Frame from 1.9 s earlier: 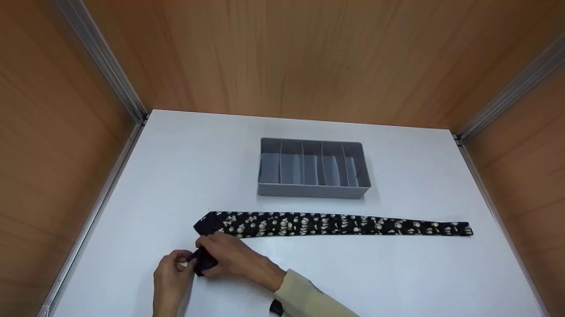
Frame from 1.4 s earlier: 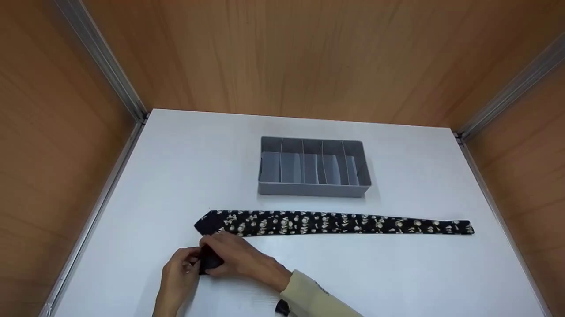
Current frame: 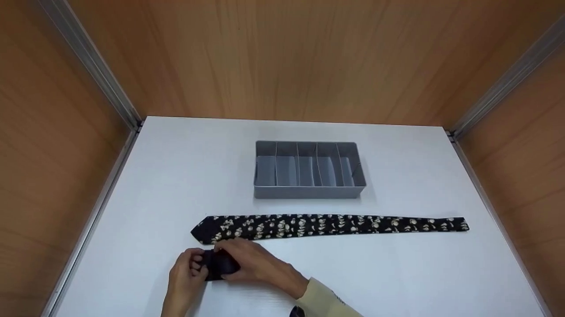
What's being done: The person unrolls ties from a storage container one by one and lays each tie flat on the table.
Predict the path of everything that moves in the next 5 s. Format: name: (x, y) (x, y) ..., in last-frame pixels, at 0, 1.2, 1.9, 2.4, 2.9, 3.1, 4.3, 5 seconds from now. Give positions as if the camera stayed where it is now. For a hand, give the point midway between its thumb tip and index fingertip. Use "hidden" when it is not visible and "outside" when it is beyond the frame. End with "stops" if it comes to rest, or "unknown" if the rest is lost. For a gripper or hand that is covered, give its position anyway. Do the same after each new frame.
dark purple tie: (220, 264) (226, 263) (229, 264) (231, 264) (234, 263) (234, 263) (241, 263) (244, 263)
right hand: (216, 263) (228, 260) (233, 263) (240, 262) (247, 263) (249, 262) (260, 261) (268, 259)

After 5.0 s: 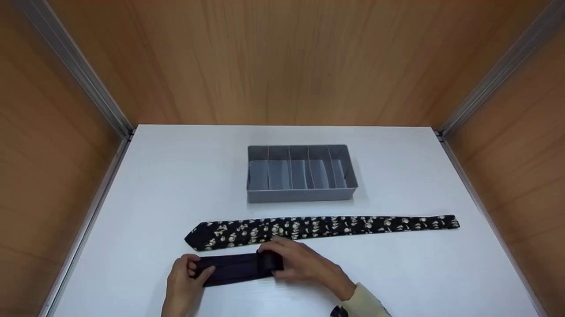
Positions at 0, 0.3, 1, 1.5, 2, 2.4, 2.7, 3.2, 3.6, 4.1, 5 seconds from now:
dark purple tie: (238, 268) (239, 268) (241, 268) (245, 267) (248, 267) (249, 267) (250, 266) (253, 265) (254, 266) (256, 265) (260, 266)
right hand: (262, 263) (263, 264) (269, 264) (275, 263) (280, 263) (283, 263) (286, 262) (291, 262) (294, 262) (297, 263) (306, 263)

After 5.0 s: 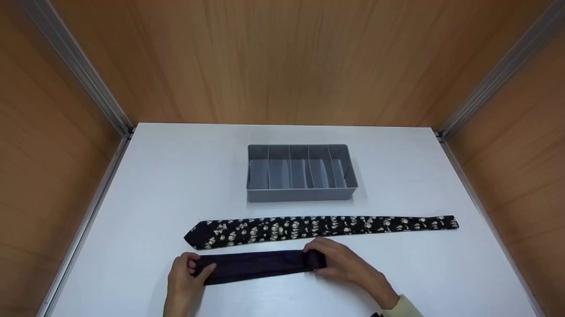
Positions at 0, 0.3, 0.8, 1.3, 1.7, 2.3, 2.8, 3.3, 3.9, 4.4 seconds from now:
dark purple tie: (260, 265) (262, 264) (265, 264) (266, 264) (268, 263) (273, 264) (275, 263) (279, 263) (285, 262) (289, 262)
right hand: (305, 262) (310, 263) (316, 262) (318, 262) (324, 261) (333, 261) (339, 260) (347, 260) (357, 260) (365, 260)

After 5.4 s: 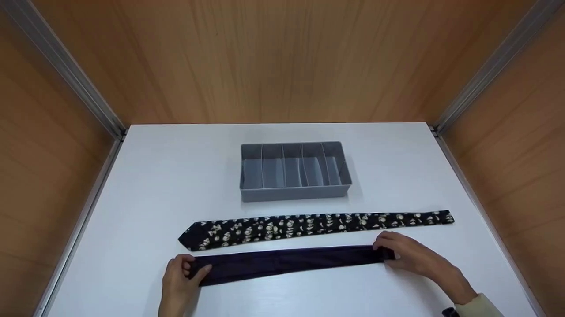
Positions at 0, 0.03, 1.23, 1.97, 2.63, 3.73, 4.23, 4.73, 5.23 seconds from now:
dark purple tie: (291, 261) (291, 261) (300, 260) (304, 260) (308, 259) (314, 258) (317, 258) (320, 258) (322, 257)
right hand: (376, 257) (377, 257) (393, 255) (403, 254) (412, 255) (424, 254) (431, 254) (435, 254) (439, 255)

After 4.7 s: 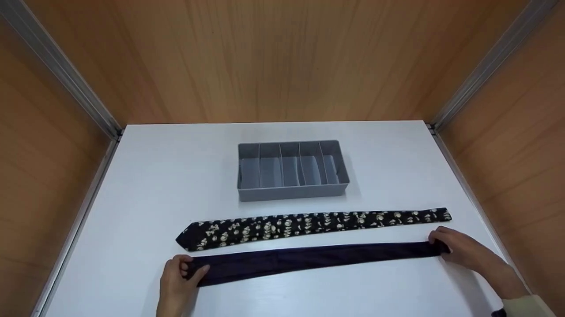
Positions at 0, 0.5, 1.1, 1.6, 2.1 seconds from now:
right hand: (433, 252) (436, 252) (446, 249) (450, 244) (451, 245)

